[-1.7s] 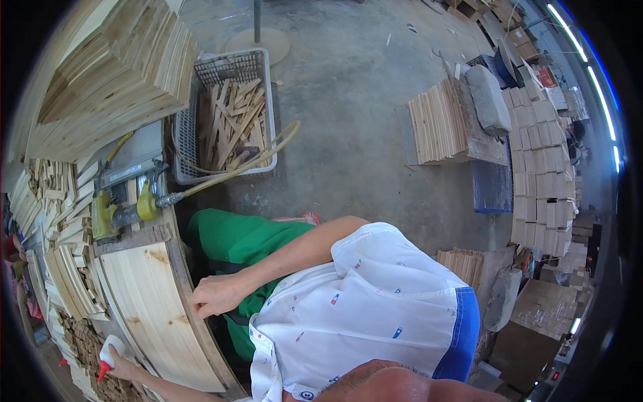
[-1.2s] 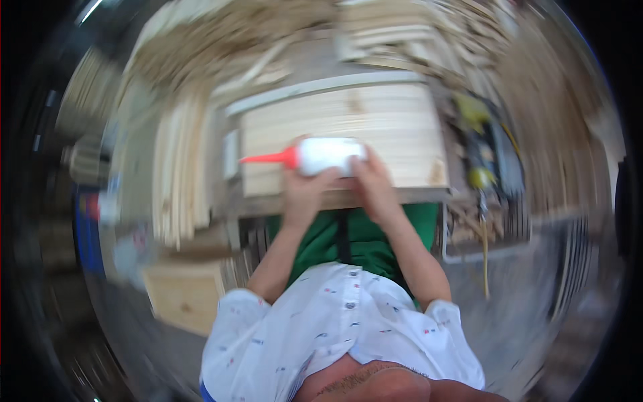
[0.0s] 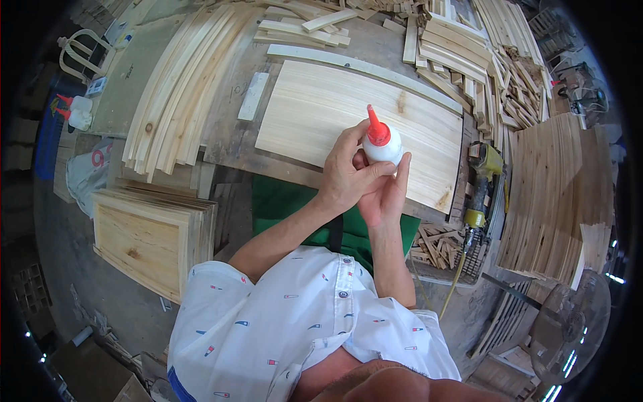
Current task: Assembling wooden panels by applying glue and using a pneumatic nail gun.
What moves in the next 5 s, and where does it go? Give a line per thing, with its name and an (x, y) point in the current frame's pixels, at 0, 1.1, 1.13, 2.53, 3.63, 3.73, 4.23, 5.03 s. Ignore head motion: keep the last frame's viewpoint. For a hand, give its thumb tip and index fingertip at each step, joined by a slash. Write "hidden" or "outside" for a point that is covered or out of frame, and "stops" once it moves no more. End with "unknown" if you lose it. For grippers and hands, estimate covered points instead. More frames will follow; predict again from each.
white glue bottle with red nozzle: (382, 143) (425, 100) (424, 100) (341, 43) (468, 106) (479, 115) (499, 132) (492, 212)
left hand: (393, 169)/(370, 120) (278, 160)/(279, 140) (278, 159)/(278, 140) (278, 162)/(278, 142) (271, 159)/(273, 140) (269, 159)/(271, 140) (267, 156)/(269, 137) (265, 154)/(269, 134)
right hand: (411, 155)/(378, 137) (453, 108)/(433, 91) (452, 107)/(430, 90) (339, 42)/(361, 32) (469, 106)/(482, 102) (479, 114)/(492, 112) (499, 128)/(513, 133) (495, 212)/(509, 208)

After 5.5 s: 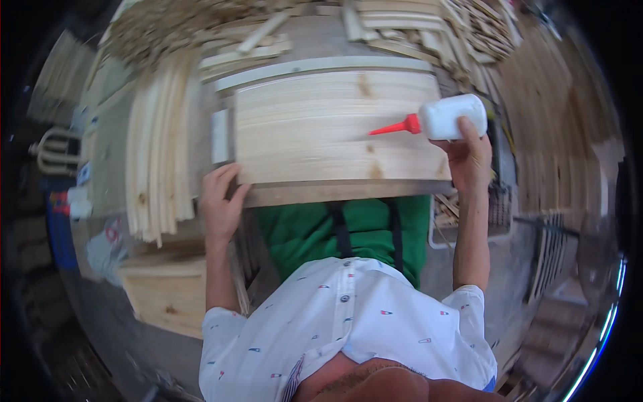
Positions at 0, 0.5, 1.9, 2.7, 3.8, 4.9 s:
white glue bottle with red nozzle: (448, 119) (268, 58) (361, 148) (502, 184) (323, 33) (324, 30)
left hand: (242, 186)/(235, 167) (247, 187)/(235, 165) (197, 183)/(219, 167) (195, 188)/(190, 172) (318, 42)/(297, 21) (158, 135)/(152, 131)
right hand: (460, 117)/(454, 102) (267, 56)/(294, 37) (361, 157)/(384, 116) (504, 189)/(524, 176) (401, 199)/(389, 187) (379, 200)/(369, 191)

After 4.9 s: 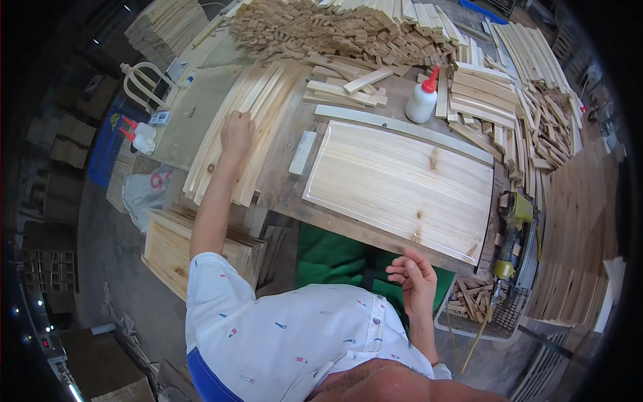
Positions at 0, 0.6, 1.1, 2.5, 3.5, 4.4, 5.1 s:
green pneumatic nail gun: (513, 231) (513, 231) (513, 231) (517, 226) (520, 191) (468, 151) (363, 119)
long wooden strip: (241, 123) (302, 135) (371, 184) (416, 140) (407, 142) (396, 138) (408, 137)
left hand: (251, 122)/(248, 115) (279, 140)/(281, 140) (389, 198)/(397, 189) (435, 155)/(442, 150) (438, 155)/(444, 149) (323, 125)/(323, 118) (328, 125)/(329, 118)
right hand: (410, 261)/(405, 251) (422, 237)/(415, 226) (479, 214)/(474, 206) (500, 232)/(521, 223) (516, 183)/(515, 191) (465, 152)/(468, 156) (354, 117)/(363, 122)

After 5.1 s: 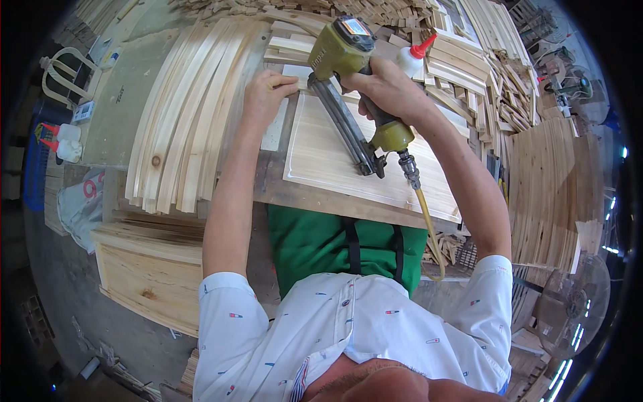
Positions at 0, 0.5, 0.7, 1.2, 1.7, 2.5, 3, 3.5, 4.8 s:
green pneumatic nail gun: (357, 82) (413, 101) (425, 109) (473, 135) (473, 136) (469, 134) (468, 135) (466, 136) (501, 193)
long wooden strip: (387, 99) (375, 101) (370, 100) (367, 97) (366, 100) (360, 99) stops
short wooden strip: (341, 37) (341, 37) (341, 37) (341, 37) (341, 37) (301, 109) (299, 123) (297, 121) (321, 117)
left hand: (295, 87)/(294, 79) (293, 87)/(293, 80) (292, 87)/(291, 79) (286, 86)/(286, 79) (296, 76)/(292, 70) (293, 126)/(281, 103) (292, 139)/(282, 119) (288, 134)/(279, 115) (467, 56)/(454, 34)
right hand: (347, 80)/(352, 86) (403, 93)/(403, 100) (416, 104)/(418, 110) (465, 131)/(464, 136) (464, 133)/(463, 138) (461, 130)/(460, 135) (459, 129)/(458, 135) (454, 128)/(453, 130) (490, 192)/(492, 189)

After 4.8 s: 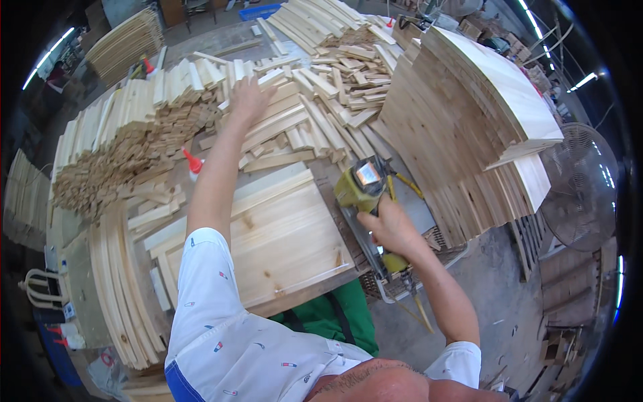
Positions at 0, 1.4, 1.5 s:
left hand: (275, 89)/(254, 79) (280, 166)/(272, 153) (282, 172)/(272, 162)

